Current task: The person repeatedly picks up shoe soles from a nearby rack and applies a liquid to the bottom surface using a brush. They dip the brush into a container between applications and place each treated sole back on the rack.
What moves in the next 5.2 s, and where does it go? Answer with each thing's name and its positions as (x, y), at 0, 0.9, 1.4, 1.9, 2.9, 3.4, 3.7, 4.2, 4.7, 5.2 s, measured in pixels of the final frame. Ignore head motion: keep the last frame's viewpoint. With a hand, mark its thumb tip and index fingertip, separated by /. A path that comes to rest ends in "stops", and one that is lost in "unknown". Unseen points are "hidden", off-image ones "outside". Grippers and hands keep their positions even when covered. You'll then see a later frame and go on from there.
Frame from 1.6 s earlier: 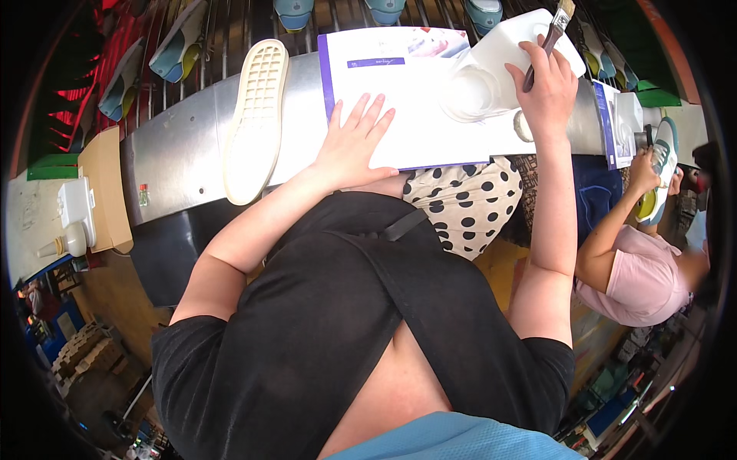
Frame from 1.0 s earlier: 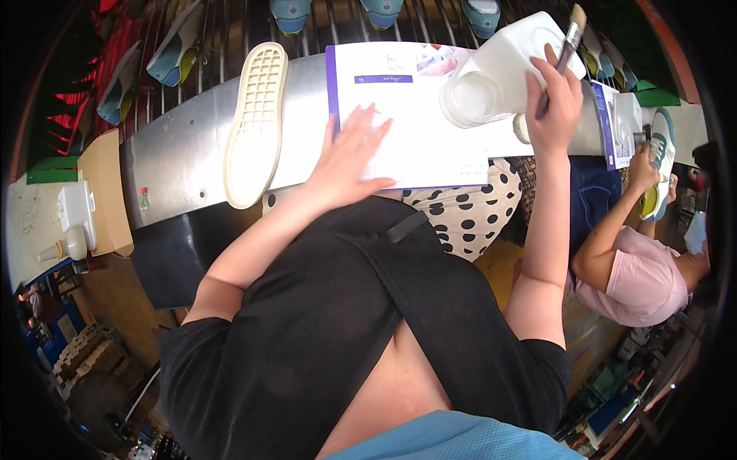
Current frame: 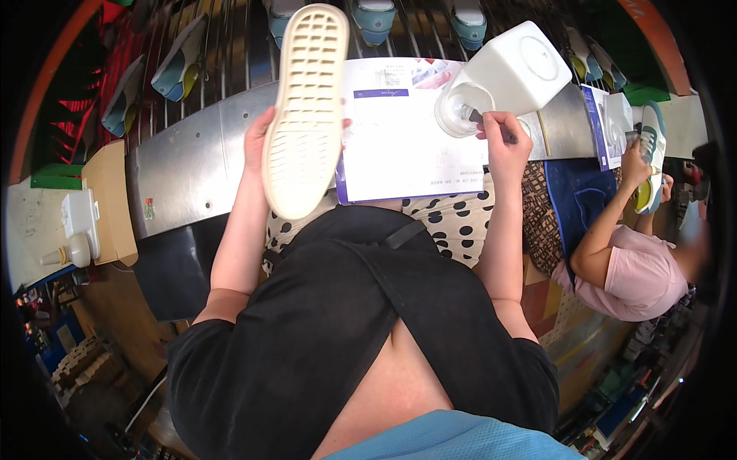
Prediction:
cream rubber shoe sole: (306, 113) (384, 121) (388, 130) (373, 108) (352, 80) (345, 91) (283, 79) (322, 88) (376, 105) (396, 109)
brush with dark brown handle: (488, 124) (466, 119) (476, 76) (421, 161) (365, 171) (474, 60) (501, 114) (514, 131) (507, 106) (455, 99)
left hand: (271, 106)/(325, 91) (361, 98)/(405, 101) (360, 112)/(408, 118) (343, 83)/(394, 84) (311, 50)/(376, 38) (312, 68)/(368, 69) (279, 109)/(297, 76) (283, 71)/(335, 61) (333, 74)/(389, 85) (343, 79)/(405, 92)
right hand: (487, 116)/(484, 117) (509, 144)/(501, 135) (485, 84)/(486, 77) (423, 179)/(422, 171) (380, 190)/(370, 182) (479, 75)/(480, 61) (504, 117)/(503, 109) (518, 143)/(520, 136) (531, 144)/(537, 129) (463, 114)/(466, 103)

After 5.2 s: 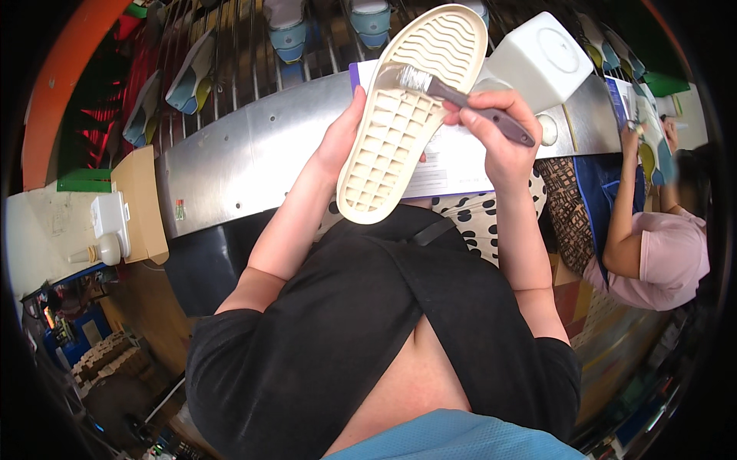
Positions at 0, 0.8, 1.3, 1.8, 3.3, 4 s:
cream rubber shoe sole: (405, 113) (403, 115) (369, 100) (384, 111) (346, 96) (85, 165)
brush with dark brown handle: (458, 100) (466, 85) (419, 126) (476, 61) (416, 150) (516, 88)
left hand: (354, 86)/(416, 94) (353, 89)/(415, 100) (321, 75)/(382, 79) (336, 89)/(398, 93) (298, 61)/(351, 62) (119, 348)/(69, 193)
right hand: (467, 115)/(469, 104) (471, 90)/(474, 83) (435, 142)/(430, 138) (481, 78)/(478, 72) (457, 160)/(442, 158) (529, 77)/(542, 57)

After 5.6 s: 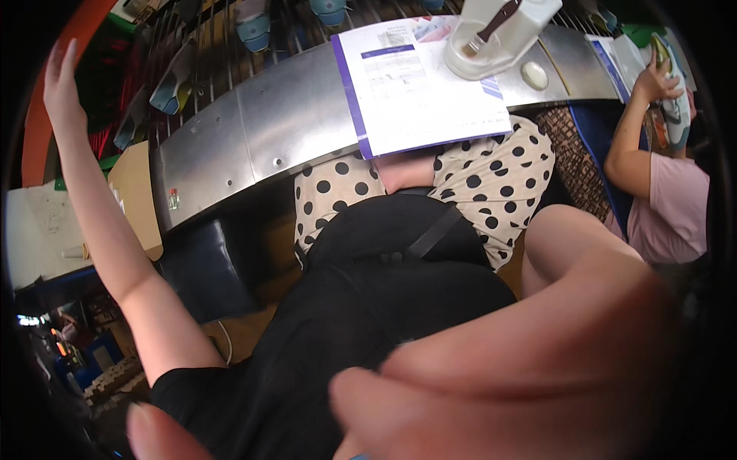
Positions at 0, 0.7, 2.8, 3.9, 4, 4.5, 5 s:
white booklet with purple border: (420, 85) (417, 80) (415, 70) (413, 65) (414, 66) (424, 60) (421, 53)
right hand: (333, 410)/(297, 397) (461, 146)/(462, 118) (478, 132)/(476, 93) (438, 122)/(448, 92) (437, 119)/(447, 90) (444, 119)/(454, 89) (459, 117)/(468, 91)

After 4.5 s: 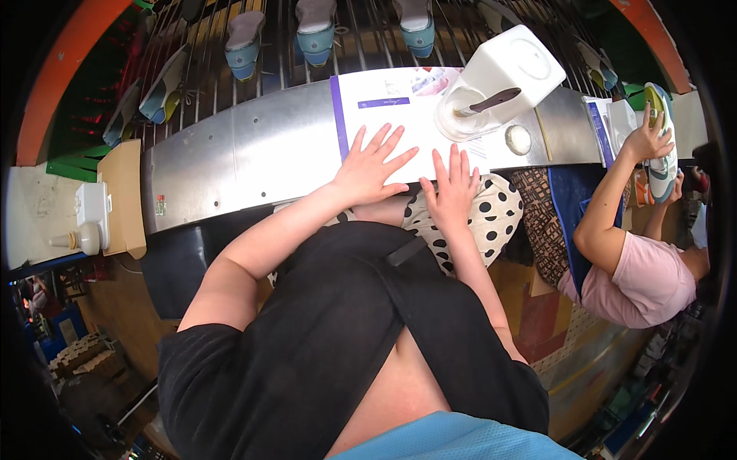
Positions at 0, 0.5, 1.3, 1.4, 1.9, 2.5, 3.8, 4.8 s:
cream rubber shoe sole: hidden hidden hidden hidden hidden (171, 66) (377, 126) (371, 107)
brush with dark brown handle: (487, 103) (487, 103) (489, 107) (490, 107) (491, 115) (495, 121) (459, 125) (394, 141)
left hand: (406, 186)/(418, 148) (320, 162)/(319, 132) unknown
right hand: (422, 179)/(437, 151) (437, 180)/(449, 155) (498, 95)/(520, 81) (497, 97)/(515, 84) (493, 118)/(507, 106) (496, 123)/(494, 114) (481, 145)/(480, 126) (395, 152)/(396, 141)

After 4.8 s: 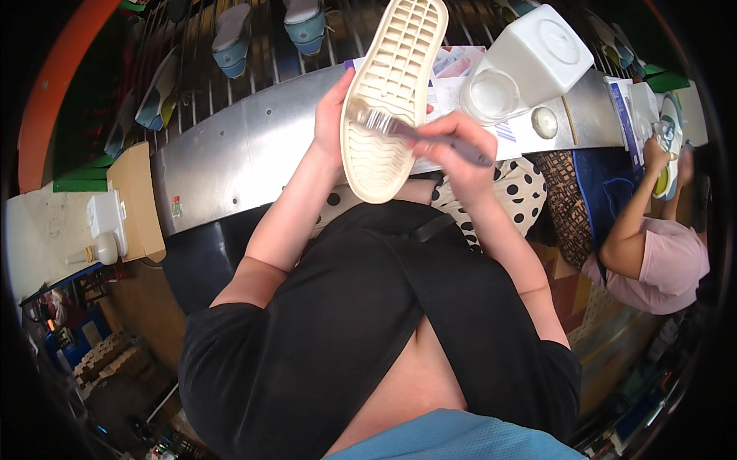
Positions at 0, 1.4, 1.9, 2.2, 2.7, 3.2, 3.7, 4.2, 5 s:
cream rubber shoe sole: (391, 94) (395, 93) (370, 91) (354, 88) (323, 81) (354, 79) (401, 103) (414, 107) (413, 107)
brush with dark brown handle: (420, 135) (453, 91) (397, 142) (395, 179) (541, 97) (528, 115) (524, 109) (477, 83) (480, 77)
left hand: (349, 68)/(404, 67) (350, 72)/(401, 64) (323, 54)/(395, 43) (311, 48)/(386, 38) (308, 85)/(335, 70) (313, 71)/(372, 63) (373, 81)/(417, 90) (373, 88)/(422, 100) (372, 92)/(424, 103)
right hand: (422, 146)/(423, 134) (451, 101)/(451, 81) (405, 161)/(397, 146) (406, 187)/(396, 176) (552, 99)/(548, 94) (528, 123)/(529, 116) (544, 123)/(532, 118) (486, 88)/(485, 81) (491, 76)/(488, 75)

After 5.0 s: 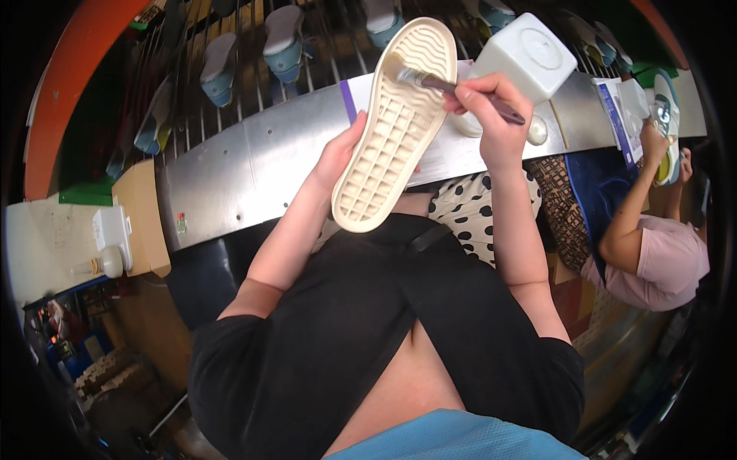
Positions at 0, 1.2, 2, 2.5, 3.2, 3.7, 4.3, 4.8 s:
cream rubber shoe sole: (395, 124) (376, 127) (347, 106) (329, 110) (315, 117) (311, 124) (320, 151) (248, 169)
brush with dark brown handle: (453, 90) (458, 68) (384, 131) (371, 190) (400, 122) (330, 151) (340, 125) (480, 70)
left hand: (356, 112)/(406, 119) (337, 117)/(387, 119) (304, 94)/(356, 83) (290, 74)/(341, 63) (285, 91)/(329, 86) (297, 103)/(333, 89) (291, 122)/(335, 116) (215, 235)/(218, 149)
right hand: (463, 88)/(461, 88) (464, 81)/(460, 73) (394, 151)/(390, 144) (397, 199)/(386, 196) (436, 146)/(422, 136) (342, 208)/(327, 200) (351, 190)/(335, 166) (473, 104)/(473, 71)

